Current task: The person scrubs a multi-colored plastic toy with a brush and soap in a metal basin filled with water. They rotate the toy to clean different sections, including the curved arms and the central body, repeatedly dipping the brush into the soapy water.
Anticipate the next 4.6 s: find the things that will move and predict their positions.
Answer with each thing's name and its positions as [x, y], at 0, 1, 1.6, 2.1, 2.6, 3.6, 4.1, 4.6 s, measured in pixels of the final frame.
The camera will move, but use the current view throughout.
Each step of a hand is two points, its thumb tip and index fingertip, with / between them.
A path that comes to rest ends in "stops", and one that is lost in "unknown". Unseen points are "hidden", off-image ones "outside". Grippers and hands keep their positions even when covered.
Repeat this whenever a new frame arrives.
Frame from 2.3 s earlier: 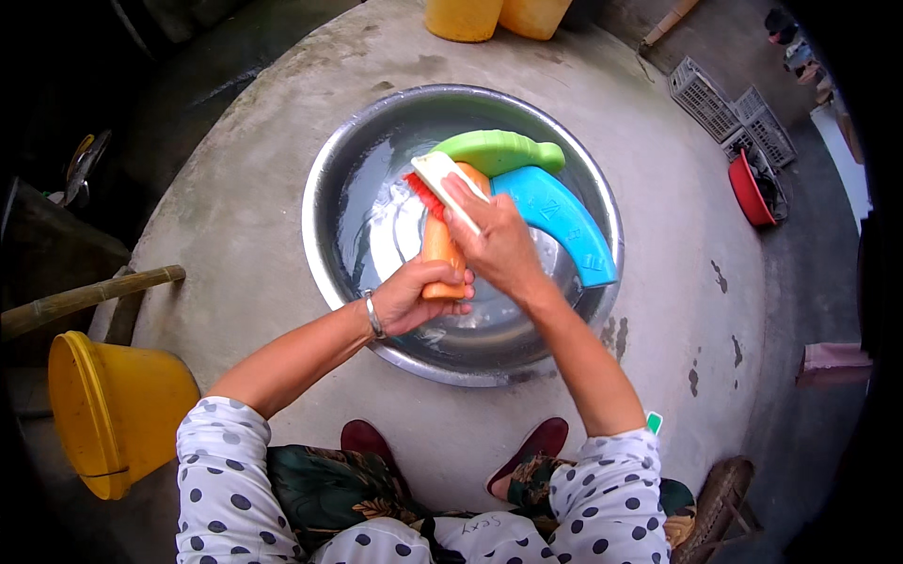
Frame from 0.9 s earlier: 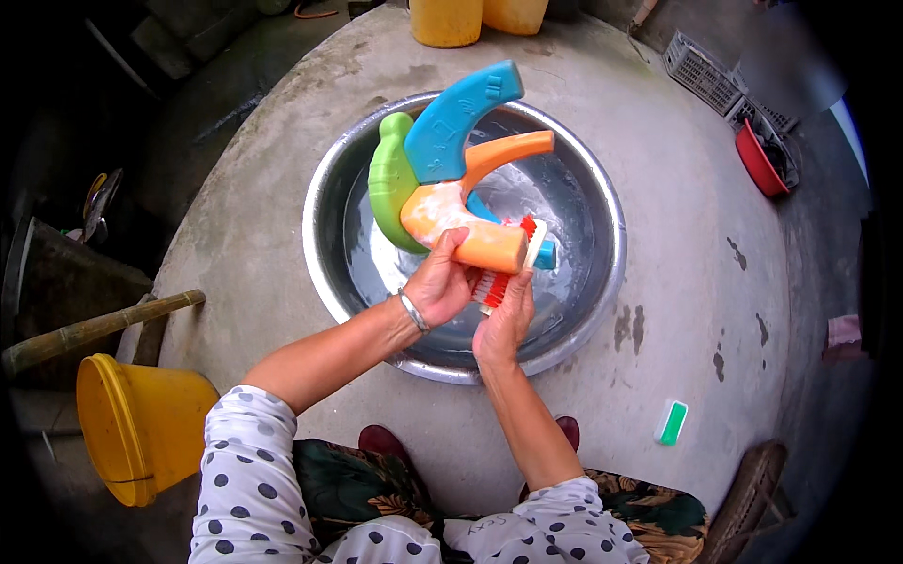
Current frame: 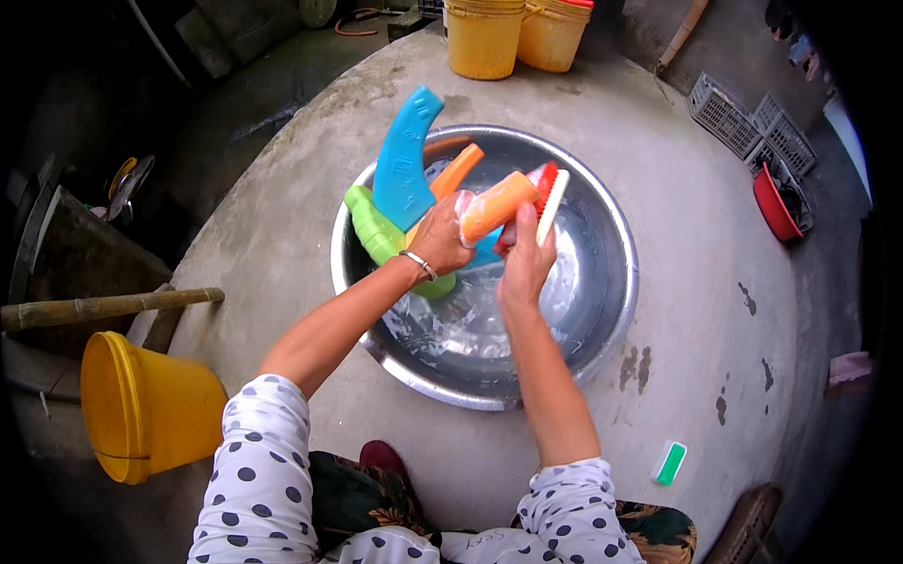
green, blue and orange plastic toy stool: [420, 219] [454, 265] [452, 280] [471, 277] [474, 298] [477, 305] [483, 300] [455, 302]
white scrub brush with red bristles: [545, 204] [506, 213] [586, 210] [619, 217] [464, 208] [443, 174] [468, 179] [431, 241]
left hand: [468, 237]/[478, 212] [490, 244]/[489, 201] [521, 282]/[517, 235] [442, 226]/[446, 213] [428, 192]/[478, 201] [426, 191]/[467, 199] [430, 195]/[473, 200] [418, 187]/[462, 195]
right hand: [530, 208]/[527, 201] [479, 253]/[518, 207] [575, 218]/[568, 206] [618, 232]/[617, 212] [445, 244]/[466, 185] [436, 212]/[425, 166] [459, 199]/[459, 160] [442, 267]/[415, 227]

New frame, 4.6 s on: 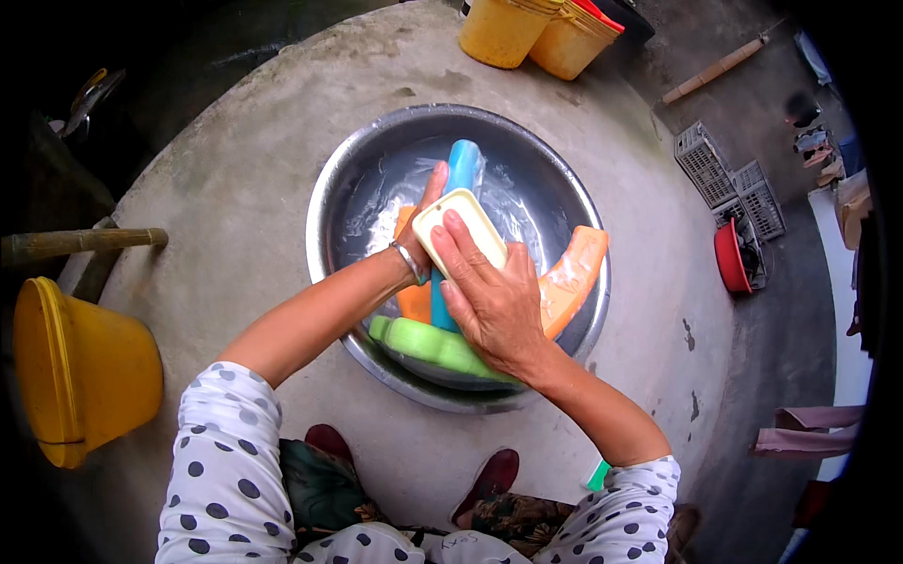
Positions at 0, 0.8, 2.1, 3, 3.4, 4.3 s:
green, blue and orange plastic toy stool: [451, 299] [509, 315] [493, 324] [494, 323] [476, 326] [518, 296]
white scrub brush with red bristles: [460, 237] [601, 222] [579, 234] [590, 215] [526, 283] [612, 255]
left hand: [443, 168]/[481, 187] [567, 225]/[572, 251] [532, 209]/[552, 250] [520, 215]/[541, 250] [507, 239]/[517, 231] [546, 203]/[556, 197]
right hand: [463, 267]/[449, 219] [581, 270]/[589, 223] [569, 277]/[578, 238] [563, 269]/[581, 221] [528, 309]/[529, 272] [582, 296]/[596, 256]

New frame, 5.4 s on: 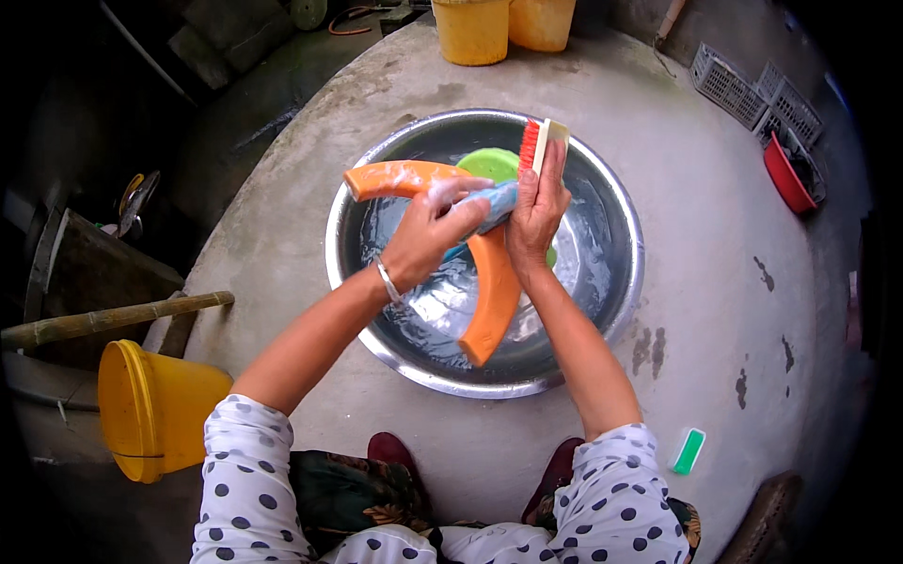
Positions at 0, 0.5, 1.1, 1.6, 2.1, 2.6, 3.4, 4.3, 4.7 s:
green, blue and orange plastic toy stool: [473, 219] [453, 181] [418, 193] [414, 190] [395, 193] [388, 181] [378, 181] [369, 177] [347, 184]
white scrub brush with red bristles: [542, 158] [455, 231] [370, 211] [397, 161] [342, 203] [371, 181] [371, 178] [351, 176] [344, 228]
left hand: [493, 212]/[485, 188] [443, 161]/[442, 173] [332, 193]/[357, 199] [314, 204]/[342, 203] [318, 230]/[332, 228] [325, 262]/[333, 248] [325, 269]/[332, 264] [328, 281]/[338, 274] [318, 251]/[339, 244]
right hand: [529, 170]/[548, 141] [461, 224]/[476, 190] [355, 230]/[379, 182] [363, 191]/[389, 150] [337, 229]/[355, 182] [349, 211]/[373, 171] [350, 196]/[373, 162] [339, 213]/[347, 172] [350, 254]/[345, 209]

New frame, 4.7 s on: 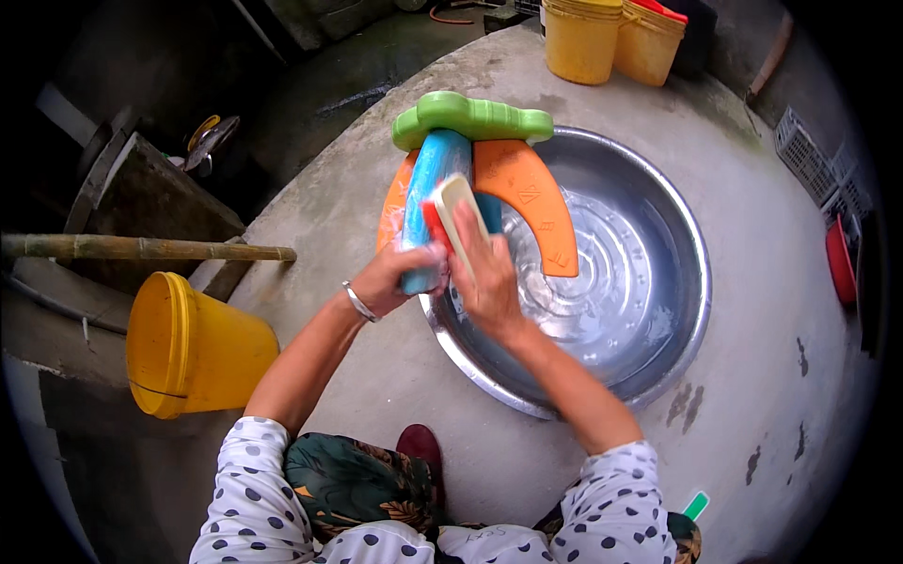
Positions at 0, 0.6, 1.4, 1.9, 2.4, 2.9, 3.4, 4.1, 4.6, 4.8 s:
green, blue and orange plastic toy stool: [468, 176] [457, 164] [460, 173] [439, 174] [547, 221] [553, 249] [554, 252] [563, 251] stops
white scrub brush with red bristles: [456, 220] [435, 252] [459, 236] [427, 199] [563, 274] [586, 258] [586, 262] [595, 260] [555, 331] [582, 292]
left hand: [426, 236]/[444, 233] [400, 200]/[435, 205] [433, 242]/[434, 225] [445, 250]/[459, 237] [576, 355]/[560, 331] [569, 388]/[551, 364] [564, 391]/[547, 367] [563, 388]/[549, 363] [562, 388]/[548, 357] [562, 382]/[550, 344]
right hand: [455, 247]/[462, 201] [438, 266]/[449, 225] [462, 222]/[443, 231] [455, 237]/[423, 198] [584, 287]/[582, 275] [595, 298]/[583, 276] [599, 303]/[588, 283] [606, 293]/[600, 277] [583, 356]/[564, 328] [593, 338]/[576, 303]

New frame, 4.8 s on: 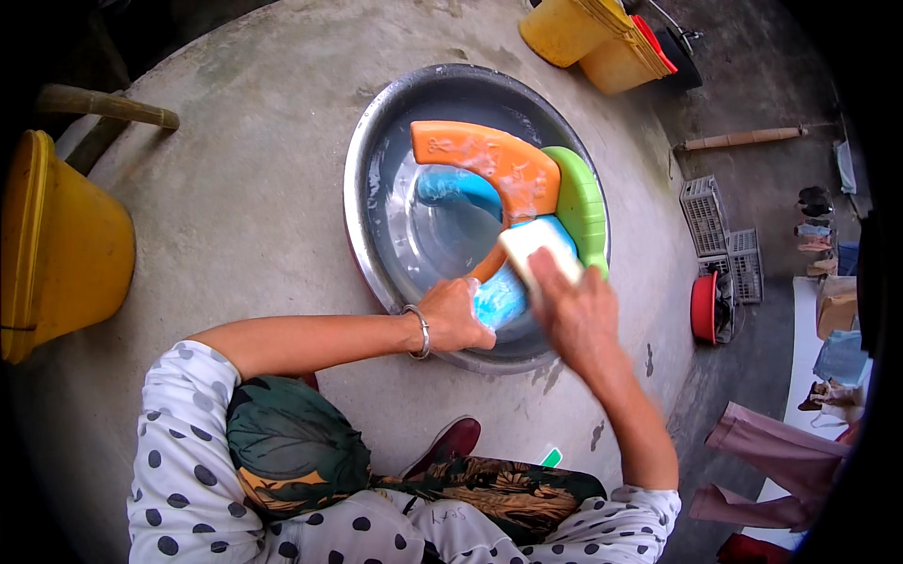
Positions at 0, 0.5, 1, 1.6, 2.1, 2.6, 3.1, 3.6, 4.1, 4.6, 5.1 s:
green, blue and orange plastic toy stool: [519, 211] [518, 209] [520, 210] [520, 212] [521, 209] [529, 210] [522, 220] [512, 204] [525, 210] [521, 198] [505, 190]
white scrub brush with red bristles: [540, 258] [548, 256] [509, 298] [528, 284] [490, 285] [516, 297] [579, 277] [551, 257] [590, 120] [613, 151] [610, 142]
left hand: [490, 337]/[472, 293] [489, 342]/[496, 307] [483, 331]/[496, 290] [476, 329]/[488, 299] [478, 267]/[494, 282] [496, 291]/[514, 306] [493, 333]/[512, 325] [508, 309]/[512, 313] [500, 307]/[500, 313] [495, 294]/[502, 294] [460, 150]/[454, 101]
right hand: [537, 303]/[534, 267] [536, 312]/[537, 266] [516, 344]/[516, 295] [531, 331]/[538, 281] [493, 328]/[501, 287] [525, 336]/[535, 292] [562, 309]/[592, 265] [555, 312]/[564, 256] [582, 150]/[596, 120] [614, 179]/[608, 161] [609, 166]/[609, 134]

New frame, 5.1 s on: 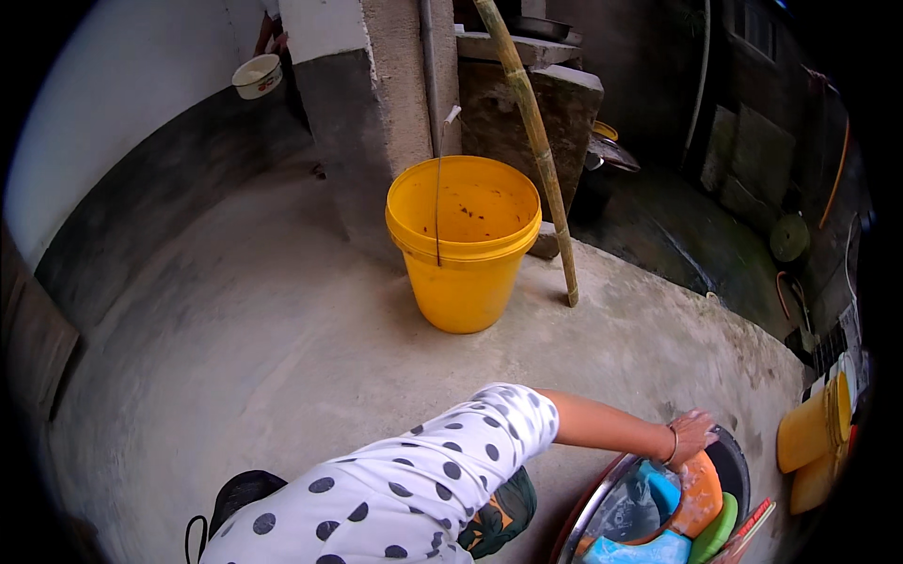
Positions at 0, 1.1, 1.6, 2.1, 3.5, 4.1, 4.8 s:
green, blue and orange plastic toy stool: [677, 522] [711, 510] [707, 507] [698, 518] stops
white scrub brush with red bristles: [753, 526] [678, 521] [699, 510] [655, 529] [689, 533] [687, 513] [676, 518]
left hand: [682, 479]/[705, 447] [681, 501]/[660, 518] [679, 498]/[662, 515] [679, 505]/[658, 524] [667, 524]/[651, 530] [657, 508]/[646, 520] [656, 499]/[649, 510]
right hand: [739, 540]/[758, 523] [670, 532]/[700, 517] [671, 514]/[702, 500] [664, 516]/[697, 504] [666, 535]/[691, 532] [662, 522]/[697, 516] [650, 528]/[688, 515]

